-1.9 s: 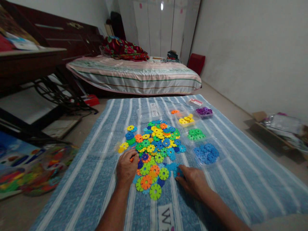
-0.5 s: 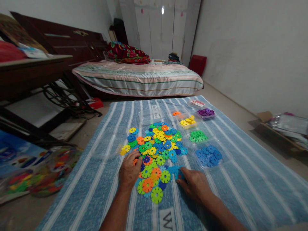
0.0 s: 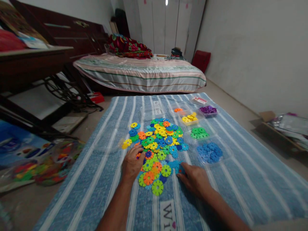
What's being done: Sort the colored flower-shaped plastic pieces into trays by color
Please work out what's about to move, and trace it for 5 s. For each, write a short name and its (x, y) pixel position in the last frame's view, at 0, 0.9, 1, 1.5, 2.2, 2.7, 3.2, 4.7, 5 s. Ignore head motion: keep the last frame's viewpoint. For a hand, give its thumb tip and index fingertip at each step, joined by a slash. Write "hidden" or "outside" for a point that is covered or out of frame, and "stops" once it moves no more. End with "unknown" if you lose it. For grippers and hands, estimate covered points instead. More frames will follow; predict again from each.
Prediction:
small red-orange plastic piece: (139, 155) (140, 157) (140, 158) (140, 159) (142, 159) (142, 160) (144, 160) (140, 149) (141, 148)
light blue flower piece: (180, 169) (180, 169) (180, 169) (180, 169) (181, 170) (183, 166) (183, 161) (156, 114) (156, 114)
left hand: (143, 152)/(144, 151) (145, 154)/(147, 154) (145, 154)/(147, 154) (146, 155)/(148, 154) (147, 155)/(149, 155) (147, 155)/(149, 156) (148, 156)/(150, 156) (142, 146)/(144, 147) (143, 146)/(144, 147)
right hand: (181, 174)/(182, 172) (180, 174)/(182, 172) (180, 174)/(182, 171) (181, 174)/(183, 171) (181, 173)/(181, 168) (183, 167)/(182, 164) (184, 170)/(186, 174) (164, 129)/(164, 133) (179, 163)/(176, 160)

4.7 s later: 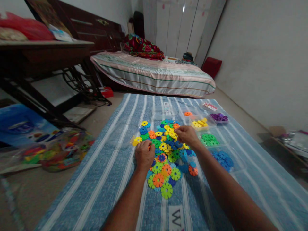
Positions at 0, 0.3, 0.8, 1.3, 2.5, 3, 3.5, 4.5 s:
light blue flower piece: (185, 168) (185, 168) (185, 166) (178, 143) (169, 114) hidden hidden hidden
light blue flower piece: hidden hidden (181, 168) (181, 168) (181, 168) (182, 173) (184, 169) (168, 114)
right hand: (176, 130)/(176, 134) (188, 167)/(184, 163) (189, 170)/(188, 170) (175, 148)/(183, 148) (184, 175)/(178, 165) (182, 182)/(181, 170) (186, 177)/(190, 179) (175, 157)/(175, 157)

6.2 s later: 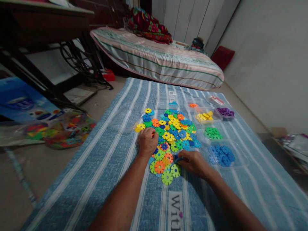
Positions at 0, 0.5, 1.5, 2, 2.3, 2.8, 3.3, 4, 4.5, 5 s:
light blue flower piece: (178, 158) (178, 132) (166, 101) stops
orange flower piece: (168, 158) (168, 158) (168, 158) (179, 162) (178, 162) (178, 167) (200, 100) (195, 105) (195, 105) hidden
orange flower piece: (188, 157) (188, 157) (188, 157) (188, 157) (188, 157) (188, 157) (188, 157) (188, 158) (188, 162) (201, 107)
lime green flower piece: (167, 178) (167, 178) (167, 178) (180, 179) stops
lime green flower piece: (176, 171) (176, 171) (179, 171) (181, 172) (184, 172) (190, 173) stops
right hand: (181, 162)/(179, 161) (174, 130)/(180, 132) (164, 174)/(164, 165) (183, 170)/(179, 168) (180, 163)/(177, 157) (179, 165)/(180, 167) (202, 103)/(202, 104) (188, 160)/(188, 157) (188, 159)/(188, 161) (205, 111)/(204, 110)

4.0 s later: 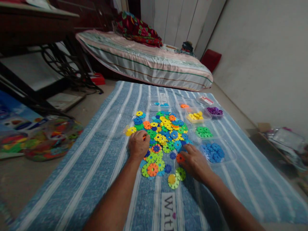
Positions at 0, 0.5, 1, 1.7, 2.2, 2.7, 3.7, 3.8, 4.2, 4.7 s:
orange flower piece: (180, 158) (180, 163) (190, 108) (186, 106) hidden hidden hidden hidden hidden hidden
orange flower piece: (153, 169) (153, 169) (153, 169) (153, 169) (153, 169) (153, 169) (154, 171) (155, 172) (164, 155) (187, 106)
small yellow flower piece: (172, 179) (172, 179) (172, 179) (172, 179) (171, 179) (184, 141) hidden hidden hidden hidden
right hand: (181, 160)/(181, 158) (181, 160)/(181, 162) (194, 111)/(193, 111) (179, 163)/(178, 165) (172, 180)/(173, 180) (185, 143)/(186, 145) (152, 176)/(153, 167) (152, 176)/(154, 171) (163, 154)/(165, 156) (185, 123)/(184, 125)

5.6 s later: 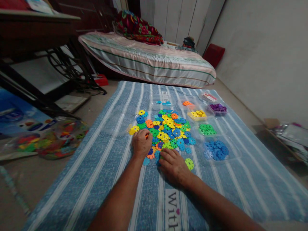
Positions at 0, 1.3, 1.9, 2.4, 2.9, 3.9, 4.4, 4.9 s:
lime green flower piece: (189, 164) hidden hidden hidden (197, 160) stops
bunch of lime green flower pieces: (168, 148) (174, 145) stops
light blue flower piece: hidden (177, 153) (177, 153) (180, 153) (171, 113) (166, 103) hidden hidden
right hand: (160, 167)/(158, 164) (176, 156)/(178, 150) (177, 154)/(178, 152) (181, 154)/(179, 154) (169, 114)/(173, 119) (170, 167)/(171, 160) (170, 166)/(171, 160) (172, 163)/(170, 161)

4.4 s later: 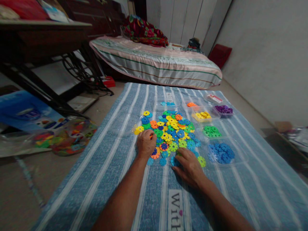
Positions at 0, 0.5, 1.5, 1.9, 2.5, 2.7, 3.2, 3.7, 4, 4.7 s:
light blue flower piece: (174, 161) (174, 160) (164, 101) hidden hidden hidden hidden hidden hidden hidden
light blue flower piece: (163, 162) (163, 162) (163, 162) (163, 160) (163, 161) (163, 161) (166, 158) (172, 100) (169, 103) hidden
right hand: (173, 167)/(174, 160) (175, 164)/(174, 161) (168, 139)/(168, 143) (160, 163)/(163, 154) (161, 164)/(163, 157) (162, 163)/(163, 158) (168, 160)/(165, 161) (176, 103)/(174, 106) (169, 127)/(167, 131) (147, 164)/(146, 158)

